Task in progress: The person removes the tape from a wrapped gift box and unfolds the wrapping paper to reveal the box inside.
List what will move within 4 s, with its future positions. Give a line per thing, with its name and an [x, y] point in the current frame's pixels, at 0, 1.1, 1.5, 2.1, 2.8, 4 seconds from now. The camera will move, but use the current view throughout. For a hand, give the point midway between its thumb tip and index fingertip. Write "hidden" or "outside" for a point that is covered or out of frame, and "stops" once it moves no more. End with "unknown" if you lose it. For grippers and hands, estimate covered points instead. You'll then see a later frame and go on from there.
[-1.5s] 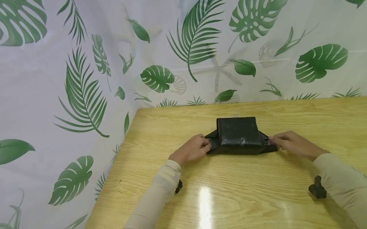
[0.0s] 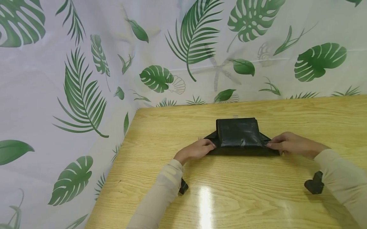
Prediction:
right hand: [265, 143] [275, 143] unknown

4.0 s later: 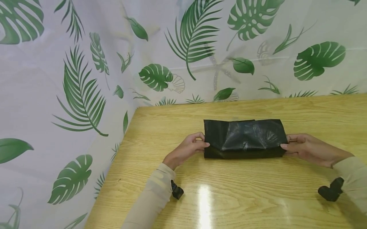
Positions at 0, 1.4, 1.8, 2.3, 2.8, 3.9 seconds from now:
black wrapping paper: [245, 139] [244, 147] [246, 167] [246, 167] [246, 167] [243, 162]
left hand: [212, 141] [214, 151] [218, 156] [221, 158] [223, 147] [222, 141]
right hand: [276, 140] [280, 146] [269, 157] [265, 157] [263, 149] [258, 142]

